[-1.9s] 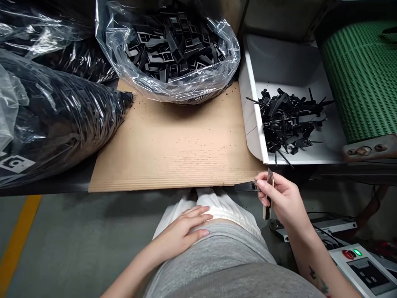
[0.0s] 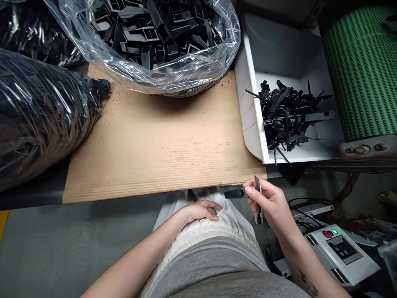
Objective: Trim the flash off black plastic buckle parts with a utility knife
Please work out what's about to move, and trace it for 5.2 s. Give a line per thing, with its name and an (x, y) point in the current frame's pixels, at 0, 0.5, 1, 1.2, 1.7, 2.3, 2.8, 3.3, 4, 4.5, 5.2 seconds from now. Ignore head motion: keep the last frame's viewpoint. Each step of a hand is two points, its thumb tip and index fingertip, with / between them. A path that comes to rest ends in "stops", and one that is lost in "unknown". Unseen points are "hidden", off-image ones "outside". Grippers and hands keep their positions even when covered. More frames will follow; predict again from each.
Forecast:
utility knife: (258, 199) (253, 210) (260, 217) (252, 219) (224, 229) (223, 184) (212, 177) (222, 187) (212, 192) (234, 172) (218, 202)
long tapered black buckle part: (235, 193) (230, 203) (234, 205) (225, 206) (198, 209) (186, 195) (160, 183) (159, 164) (141, 171) (151, 179) (145, 190)
left hand: (220, 208)/(222, 207) (209, 203)/(210, 204) (184, 262)/(183, 259) (168, 229)/(160, 236) (195, 233)/(189, 232) (167, 190)/(170, 171) (169, 190)/(173, 174) (157, 173)/(162, 163) (137, 182)/(141, 169) (141, 185)/(148, 174) (139, 199)/(144, 191)
right hand: (247, 189)/(245, 190) (242, 197)/(241, 199) (247, 202)/(245, 201) (238, 201)/(237, 201) (215, 209)/(213, 206) (203, 181)/(199, 181) (181, 177)/(176, 179) (195, 178)/(182, 164) (178, 184)/(169, 170) (211, 152)/(201, 147) (182, 192)/(173, 179)

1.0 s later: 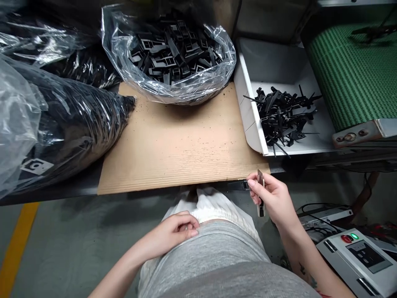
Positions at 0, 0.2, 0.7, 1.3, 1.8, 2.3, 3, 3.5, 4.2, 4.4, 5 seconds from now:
utility knife: (261, 193) (253, 193) (230, 198) (227, 160) (219, 152) (226, 158) (219, 161) (235, 150) (224, 169) (235, 155) (229, 169)
long tapered black buckle part: (238, 185) (230, 184) (209, 185) (200, 168) (184, 154) (183, 141) (173, 144) (178, 150) (176, 155) (176, 156) (178, 161)
left hand: (198, 235)/(197, 235) (184, 210)/(177, 217) (206, 215)/(201, 215) (185, 166)/(186, 157) (189, 161)/(192, 147) (181, 148)/(186, 138) (168, 154)/(175, 140) (171, 157)/(179, 143) (170, 164)/(178, 150) (171, 167)/(178, 152) (171, 169)/(179, 153)
right hand: (249, 181)/(248, 182) (241, 179)/(240, 181) (222, 182)/(221, 183) (213, 157)/(209, 160) (198, 151)/(193, 153) (207, 150)/(197, 145) (196, 154)/(188, 149) (217, 136)/(209, 136) (199, 159)/(191, 156) (220, 145)/(210, 142) (205, 158)/(196, 155)

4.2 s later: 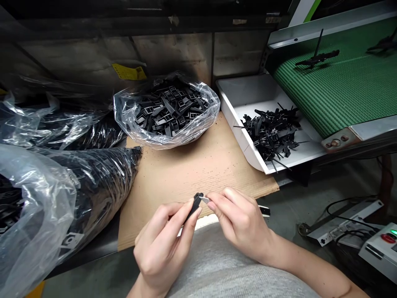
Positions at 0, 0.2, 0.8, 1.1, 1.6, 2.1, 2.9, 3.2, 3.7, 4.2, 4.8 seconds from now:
utility knife: (236, 206) (242, 190) (241, 205) (222, 198) (222, 203) (228, 206) (226, 200) (225, 202) (225, 202) (225, 194) (228, 201)
long tapered black buckle part: (194, 205) (194, 207) (197, 211) (193, 212) (190, 212) (196, 208) (190, 195) (188, 193) (190, 195) (193, 201) (190, 205)
left hand: (191, 214)/(196, 203) (191, 216)/(197, 206) (192, 218)/(198, 207) (196, 213)/(199, 207) (195, 215)/(199, 208) (189, 205)/(192, 199) (192, 195)/(196, 189) (189, 196)/(193, 191) (190, 198)/(194, 195) (192, 200)/(196, 202) (190, 200)/(197, 216)
right hand: (213, 203)/(205, 199) (227, 184)/(218, 181) (217, 200)/(209, 197) (203, 198)/(201, 204) (200, 195)/(205, 206) (204, 194)/(211, 207) (216, 195)/(204, 191) (209, 203)/(201, 203) (210, 199)/(201, 200) (209, 190)/(202, 193) (209, 206)/(201, 211)

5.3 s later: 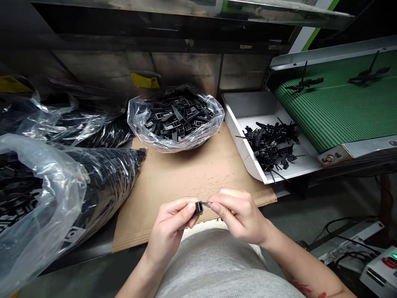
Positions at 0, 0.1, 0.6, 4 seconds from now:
utility knife: (228, 207) (226, 204) (225, 203) (239, 191)
long tapered black buckle part: (197, 209) (200, 213) (199, 211) (203, 180)
left hand: (198, 202)/(202, 218) (200, 204)/(201, 225) (198, 204)/(197, 226) (194, 190)/(192, 181)
right hand: (213, 205)/(207, 214) (213, 200)/(209, 211) (213, 201)/(205, 206) (221, 191)/(211, 185)

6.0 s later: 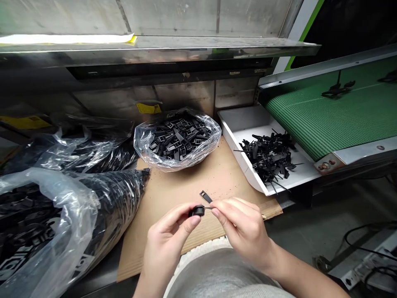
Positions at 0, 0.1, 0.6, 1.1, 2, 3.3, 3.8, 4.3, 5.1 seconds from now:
utility knife: (233, 212) (232, 211) (233, 208) (230, 225) (235, 217) (238, 227) (239, 212) (241, 229) (228, 217)
square black buckle part: (197, 211) (196, 211) (195, 212) (197, 220) (206, 217) (205, 211) (209, 217) (205, 215) (203, 206)
left hand: (199, 215)/(196, 204) (199, 216)/(197, 209) (197, 219)/(197, 210) (194, 225)/(203, 215) (192, 222)/(205, 215) (207, 218)/(204, 210) (212, 225)/(212, 214) (206, 219)/(204, 207) (206, 217)/(203, 197)
right hand: (217, 212)/(207, 212) (217, 214)/(206, 212) (215, 212)/(204, 208) (212, 221)/(216, 241) (218, 214)/(223, 232) (227, 223)/(213, 212) (217, 207)/(213, 205) (222, 200)/(225, 216) (223, 217)/(210, 207)

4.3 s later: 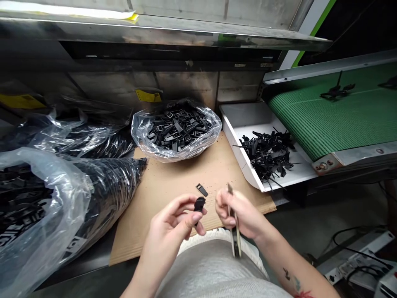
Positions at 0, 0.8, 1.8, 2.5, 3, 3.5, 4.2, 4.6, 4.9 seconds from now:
utility knife: (234, 221) (222, 208) (224, 189) (219, 229) (225, 212) (224, 215) (223, 214) (222, 215) (222, 233)
square black buckle part: (199, 205) (197, 197) (197, 200) hidden hidden hidden hidden hidden hidden
square black buckle part: (185, 202) (185, 202) (185, 202) (185, 202) (190, 198) (191, 211) (193, 211) (193, 211) (189, 199)
left hand: (200, 210)/(198, 198) (199, 208)/(198, 188) (195, 207)/(200, 193) outside (191, 200)/(193, 197) (191, 215)/(192, 203) (191, 217)/(195, 203) (192, 219)/(193, 205) (190, 209)/(191, 196)
right hand: (217, 192)/(219, 208) (217, 208)/(204, 198) (207, 186)/(207, 187) (207, 216)/(205, 224) (219, 209)/(210, 208) (211, 220)/(202, 211) (206, 208)/(198, 213) (204, 210)/(197, 220) (204, 222)/(204, 242)

